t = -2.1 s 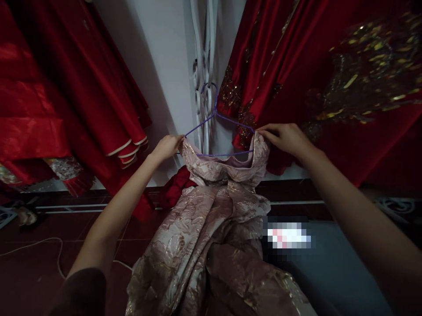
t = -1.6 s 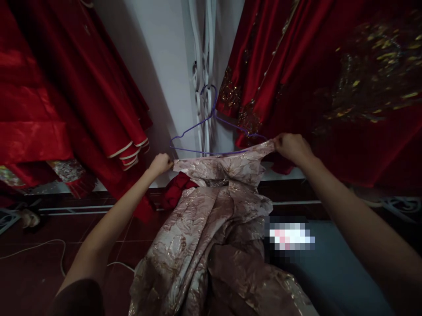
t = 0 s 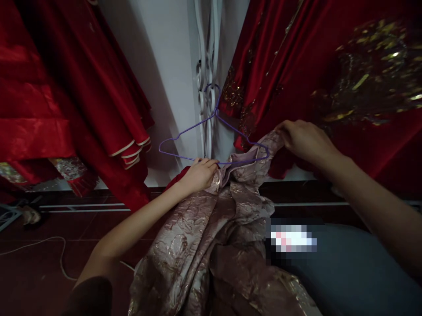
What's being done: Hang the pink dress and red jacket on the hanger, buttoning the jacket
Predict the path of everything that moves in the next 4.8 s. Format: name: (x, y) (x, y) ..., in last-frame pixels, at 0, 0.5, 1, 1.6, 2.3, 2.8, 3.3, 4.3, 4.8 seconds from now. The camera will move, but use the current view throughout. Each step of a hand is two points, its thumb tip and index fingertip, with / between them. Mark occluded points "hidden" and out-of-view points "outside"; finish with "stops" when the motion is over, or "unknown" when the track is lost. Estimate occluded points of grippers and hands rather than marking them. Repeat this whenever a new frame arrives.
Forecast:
red jacket with jeweled buttons: (178, 179) (178, 179) (178, 179) (178, 179) (178, 179) (178, 179) (180, 187) (177, 179) (186, 165)
purple wire hanger: (215, 128) (215, 128) (221, 129) (221, 127) stops
left hand: (214, 174)/(218, 171) (212, 172)/(216, 171) (233, 170)/(236, 172) (175, 155)/(178, 156) (170, 162)/(172, 163) (183, 143)/(185, 143) (185, 176)/(183, 173) (180, 159)/(181, 162) (196, 122)/(193, 127)
right hand: (278, 135)/(277, 132) (291, 135)/(289, 132) (268, 129)/(263, 127) (266, 127)/(262, 130) (264, 124)/(265, 130) (259, 128)/(261, 135) (257, 128)/(261, 136) (257, 128)/(260, 137) (265, 129)/(270, 136)

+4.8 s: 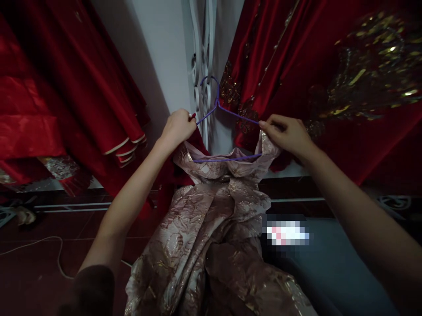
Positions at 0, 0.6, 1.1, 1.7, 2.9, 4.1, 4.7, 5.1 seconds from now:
red jacket with jeweled buttons: (178, 162) (183, 162) (181, 158) (180, 158) (208, 144) (215, 147) (214, 150) (214, 152)
purple wire hanger: (218, 121) (214, 122) (212, 125) (212, 123) (211, 124) (213, 109) stops
left hand: (191, 118)/(188, 123) (199, 109)/(195, 120) (196, 115)/(194, 121) (196, 120)/(199, 127) (191, 124)/(189, 125) (186, 126)/(187, 128) (210, 164)/(212, 151) (208, 164)/(205, 158)
right hand: (260, 125)/(265, 132) (250, 129)/(257, 136) (211, 146)/(207, 148) (211, 144)/(203, 146) (286, 134)/(280, 128) (207, 157)/(212, 156) (214, 170)/(217, 163) (220, 164)/(220, 158)

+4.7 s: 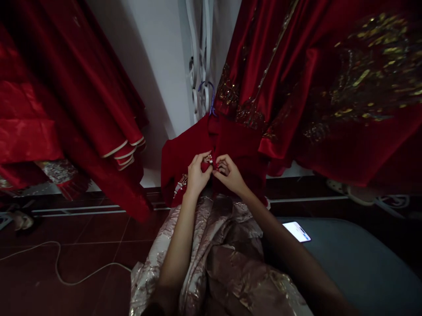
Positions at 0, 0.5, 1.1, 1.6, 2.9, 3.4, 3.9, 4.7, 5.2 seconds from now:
left hand: (209, 166)/(211, 153) (207, 166)/(204, 161) (210, 169)/(213, 164) (214, 166)/(215, 164) (204, 165)/(212, 165) (208, 177)/(210, 180) (188, 174)/(190, 170) stops
right hand: (213, 173)/(216, 165) (219, 166)/(219, 161) (219, 164)/(215, 160) (217, 163)/(215, 157) (250, 171)/(248, 167) (220, 177)/(216, 164) (193, 180)/(197, 168) (197, 171)/(193, 164) (198, 171)/(194, 164)

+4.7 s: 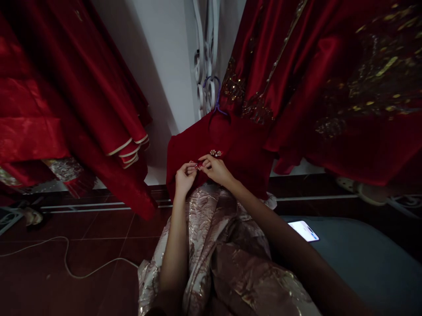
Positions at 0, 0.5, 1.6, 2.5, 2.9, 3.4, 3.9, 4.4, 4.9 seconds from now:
left hand: (196, 172)/(196, 166) (195, 174)/(197, 166) (195, 170)/(195, 165) (189, 177)/(192, 172) (194, 188)/(192, 183) (203, 186)/(204, 181) (207, 186)/(208, 180) (207, 183)/(208, 180) (208, 182)/(208, 179)
right hand: (202, 168)/(199, 162) (204, 168)/(200, 161) (201, 167)/(197, 164) (215, 172)/(210, 170) (224, 185)/(223, 181) (223, 184)/(226, 181) (211, 182)/(216, 179) (212, 179)/(214, 178) (212, 179)/(213, 178)

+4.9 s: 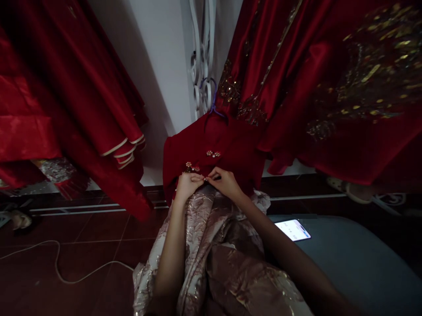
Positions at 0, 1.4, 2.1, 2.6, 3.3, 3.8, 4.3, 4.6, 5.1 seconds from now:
left hand: (204, 182)/(204, 179) (205, 185)/(204, 183) (207, 180)/(202, 178) (189, 169)/(191, 169) (192, 169)/(193, 169) (200, 164)/(202, 166) (216, 158)/(215, 157) (220, 157)/(222, 156) (214, 151)/(213, 153)
right hand: (208, 179)/(209, 178) (210, 185)/(212, 184) (214, 184)/(215, 183) (220, 191)/(220, 189) (220, 195)/(220, 193) (229, 200)/(229, 197) (238, 203)/(238, 202) (231, 196)/(226, 192) (213, 132)/(209, 128)

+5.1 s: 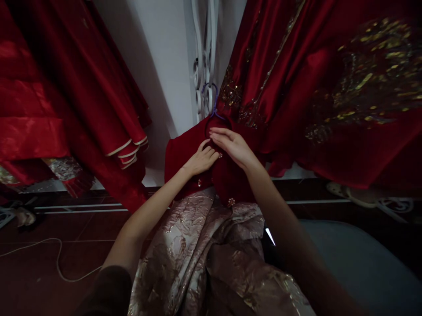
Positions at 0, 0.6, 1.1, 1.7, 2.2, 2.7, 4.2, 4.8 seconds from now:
red jacket with jeweled buttons: (217, 156) (216, 141) (220, 143) (197, 164) (176, 184) stops
purple wire hanger: (215, 113) (215, 113) (215, 113) (215, 113) (217, 126) (214, 127) stops
left hand: (214, 153)/(213, 155) (187, 147)/(181, 130) (171, 143)/(173, 141) unknown
right hand: (213, 135)/(210, 131) (228, 139)/(239, 137) (248, 128)/(253, 137) (250, 139)/(260, 135) (265, 134)/(259, 131) (272, 134)/(274, 132) (280, 139)/(277, 136) (277, 135)/(275, 134)

